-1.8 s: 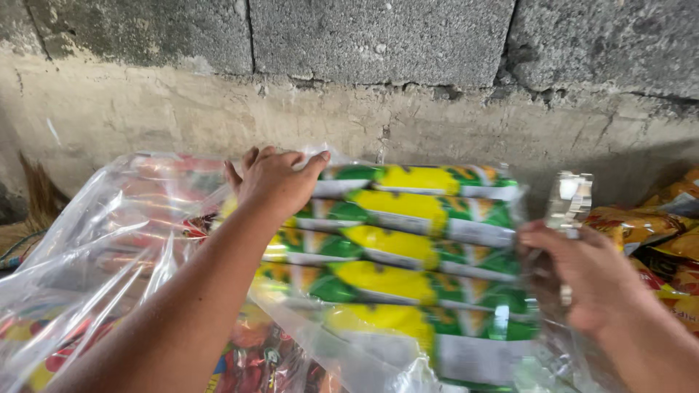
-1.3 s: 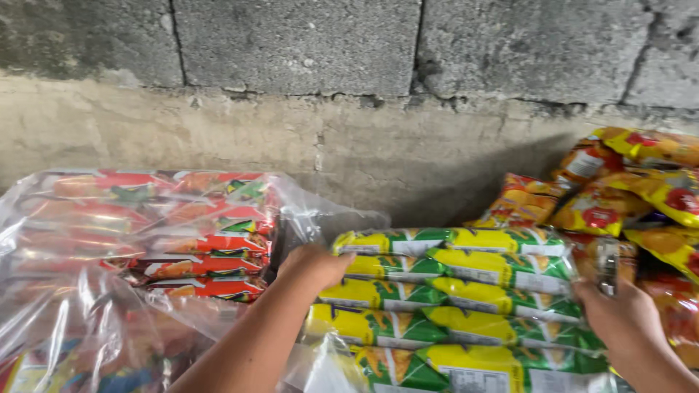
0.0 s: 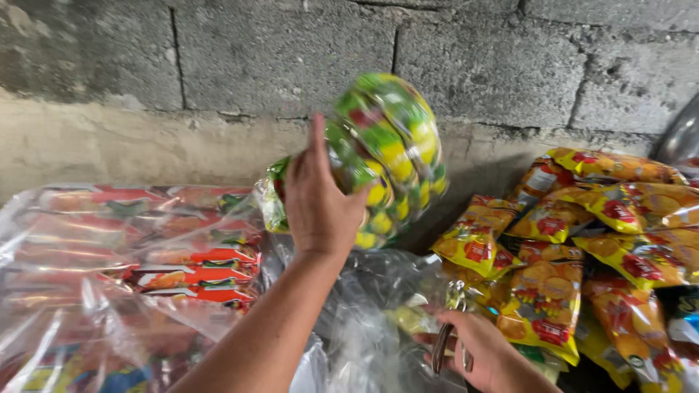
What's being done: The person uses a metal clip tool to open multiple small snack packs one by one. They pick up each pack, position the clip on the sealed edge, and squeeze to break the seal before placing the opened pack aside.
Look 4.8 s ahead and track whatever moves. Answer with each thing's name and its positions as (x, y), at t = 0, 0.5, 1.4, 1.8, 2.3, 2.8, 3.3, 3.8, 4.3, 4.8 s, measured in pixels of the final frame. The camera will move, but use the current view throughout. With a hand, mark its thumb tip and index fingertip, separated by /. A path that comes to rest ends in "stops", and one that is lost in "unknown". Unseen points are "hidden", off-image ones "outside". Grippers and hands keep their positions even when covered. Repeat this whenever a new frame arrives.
metal hole punch pliers: (452, 319) (522, 257) (498, 244) (509, 245) (537, 265) (641, 317) (459, 325) (508, 287) (591, 349) (675, 372)
clear plastic bundle of yellow-green chip packs: (366, 169) (412, 252) (404, 259) (410, 269) (403, 286) (367, 317) (363, 320) (349, 322) stops
yellow-green corn chips pack: hidden hidden hidden hidden hidden (438, 315) (432, 328) (445, 265) (490, 253) (540, 270)
left hand: (373, 186)/(314, 116) (450, 287)/(426, 217) (469, 253)/(467, 250) (469, 259)/(466, 256) (455, 281)/(451, 279) (407, 331)/(370, 346) (403, 321)/(399, 304) (468, 259)/(483, 291) (525, 269)/(496, 246) (568, 253)/(544, 243)
right hand: (444, 314)/(430, 315) (481, 271)/(496, 258) (484, 264)/(486, 237) (481, 254)/(476, 256) (519, 259)/(510, 262) (609, 311)/(616, 319) (432, 345)/(461, 337) (485, 322)/(489, 281) (564, 321)/(545, 332) (634, 339)/(612, 340)

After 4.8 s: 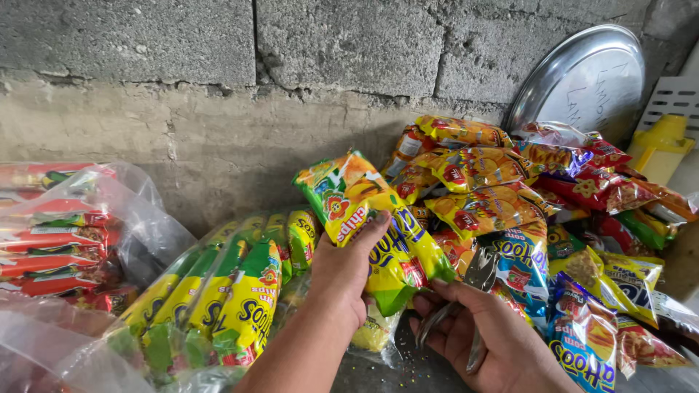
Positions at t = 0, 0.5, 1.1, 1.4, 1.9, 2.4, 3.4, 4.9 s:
metal hole punch pliers: (470, 306) (474, 297) (428, 289) (423, 306) (414, 300) (406, 298) (404, 291) (467, 311)
yellow-green corn chips pack: (374, 231) (396, 277) (357, 265) (343, 265) (349, 215) (350, 210) (347, 228) (426, 312)
left hand: (386, 214)/(376, 205) (413, 282)/(410, 281) (361, 284)/(341, 261) (370, 297)/(372, 278) (373, 247)/(374, 225) (378, 248)/(377, 227) (380, 256)/(381, 236) (389, 329)/(394, 328)
right hand: (445, 283)/(431, 286) (451, 285)/(435, 285) (405, 285)/(398, 282) (408, 296)/(393, 299) (400, 321)/(403, 333) (389, 317)/(399, 346) (375, 305)/(398, 337) (441, 331)/(454, 342)

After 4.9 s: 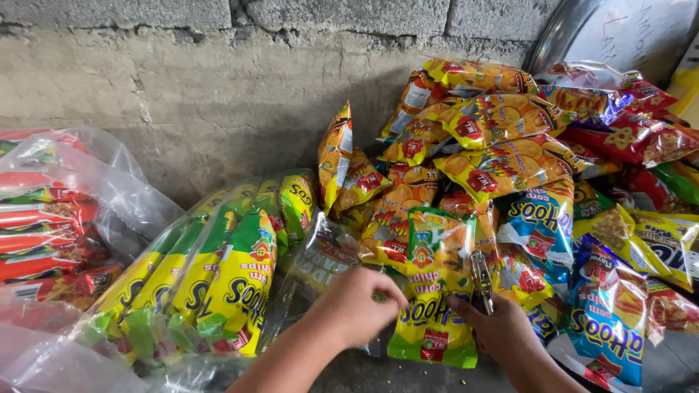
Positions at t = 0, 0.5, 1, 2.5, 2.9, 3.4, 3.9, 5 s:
metal hole punch pliers: (482, 282) (453, 272) (442, 270) (456, 262) (455, 257) (441, 285) (459, 274) (437, 292)
yellow-green corn chips pack: (437, 289) (432, 324) (434, 331) stops
yellow-green corn chips pack: (242, 284) (240, 248) (259, 264) (371, 228) (367, 240) (374, 249) (380, 255) (389, 192)
left hand: (394, 307)/(400, 304) (272, 262)/(273, 251) (273, 224)/(272, 215) (372, 241)/(369, 214) (372, 255)/(362, 219) (386, 258)/(348, 230) (374, 280)/(367, 281) (419, 220)/(410, 208)
right hand: (452, 303)/(466, 314) (439, 288)/(465, 270) (432, 283)/(446, 270) (427, 253)/(425, 267) (430, 258)/(430, 261) (417, 263)/(410, 272) (427, 268)/(426, 268) (424, 321)/(422, 310)

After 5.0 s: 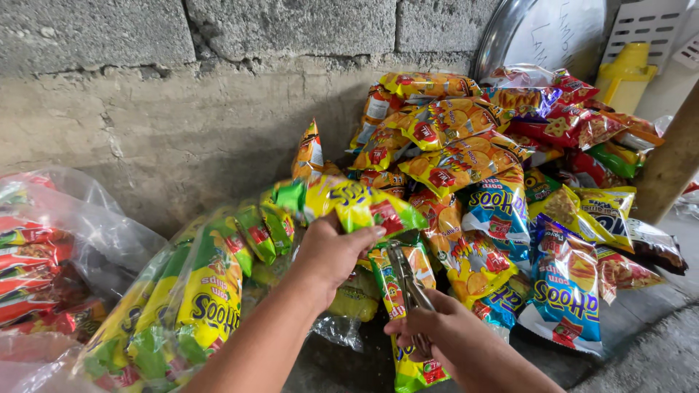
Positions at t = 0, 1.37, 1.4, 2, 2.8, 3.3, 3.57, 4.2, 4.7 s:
metal hole punch pliers: (408, 293) (418, 306) (417, 306) (415, 303) (416, 305) (414, 305) (413, 305) (431, 307) (428, 292)
yellow-green corn chips pack: (349, 205) (367, 232) (366, 233) (362, 235) (364, 232) (364, 234) (363, 235) (355, 222) (363, 236)
left hand: (382, 228)/(374, 217) (387, 274)/(385, 269) (387, 273)/(385, 269) (386, 273)/(383, 268) (385, 270)/(385, 267) (386, 272)/(385, 269) (388, 273)/(387, 270) (379, 255)/(377, 251) (315, 225)/(280, 233)
right hand: (400, 322)/(398, 312) (403, 318)/(416, 349) (403, 319)/(418, 350) (393, 319)/(420, 346) (399, 313)/(407, 341) (396, 311)/(412, 346) (396, 315)/(419, 352) (417, 319)/(415, 343) (415, 302)/(415, 325)

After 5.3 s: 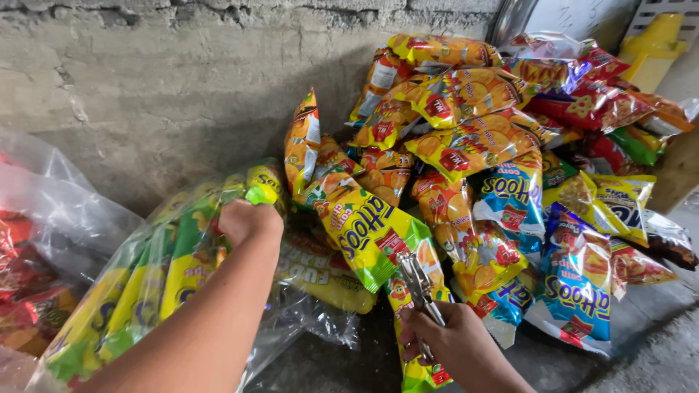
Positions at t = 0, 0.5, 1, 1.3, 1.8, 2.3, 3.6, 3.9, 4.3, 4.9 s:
metal hole punch pliers: (419, 297) (387, 271) (329, 239) (313, 234) (348, 245) (410, 223) (474, 266) (420, 282) (408, 285) (403, 278)
clear plastic bundle of yellow-green chip packs: (164, 278) (161, 299) (138, 312) (135, 308) (137, 312) (153, 307) stops
yellow-green corn chips pack: (263, 188) (263, 211) (244, 211) (241, 220) (243, 218) (335, 100) (377, 221) (336, 193) (333, 200) (321, 197)
left hand: (263, 203)/(258, 208) (273, 249)/(265, 258) (258, 231)/(256, 220) (218, 208)/(228, 206) (264, 243)/(229, 236) (329, 154)/(334, 155) (405, 262)/(398, 214) (366, 240)/(361, 186) (365, 242)/(362, 186) (362, 242)/(356, 183)
right hand: (404, 311)/(408, 334) (369, 299)/(387, 307) (321, 278)/(314, 262) (314, 269)/(315, 248) (340, 282)/(335, 269) (419, 193)/(382, 227) (451, 259)/(446, 266) (418, 308)/(405, 306) (402, 308)/(392, 323) (397, 294)/(395, 323)

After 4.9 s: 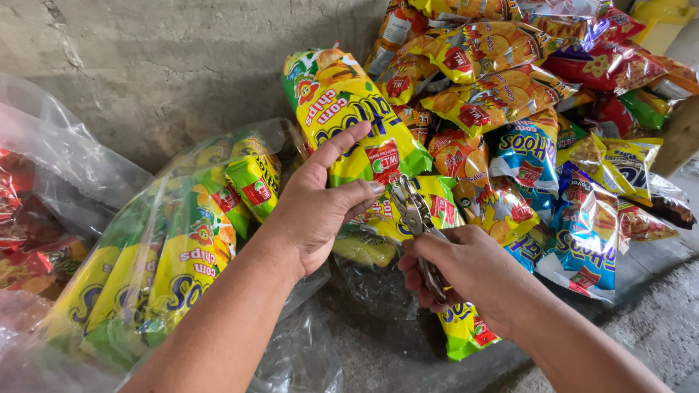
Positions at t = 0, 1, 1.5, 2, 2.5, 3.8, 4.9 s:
metal hole punch pliers: (417, 227) (412, 228) (406, 226) (405, 226) (395, 240) (457, 114) (433, 157)
yellow-green corn chips pack: (352, 120) (350, 120) (340, 111) (337, 117) (331, 135) (383, 135) (380, 127)
yellow-green corn chips pack: (255, 178) (255, 178) (255, 178) (255, 178) (255, 178) (245, 159) (325, 183)
left hand: (378, 188)/(371, 128) (379, 194)/(373, 132) (374, 194)/(368, 131) (371, 201)/(365, 138) (364, 206)/(356, 149) (263, 178)/(245, 149) (337, 194)/(334, 189)
right hand: (411, 242)/(408, 271) (377, 242)/(400, 274) (377, 234)/(389, 272) (373, 239)/(399, 286) (374, 255)/(382, 290) (421, 138)/(472, 125) (394, 181)/(383, 178)

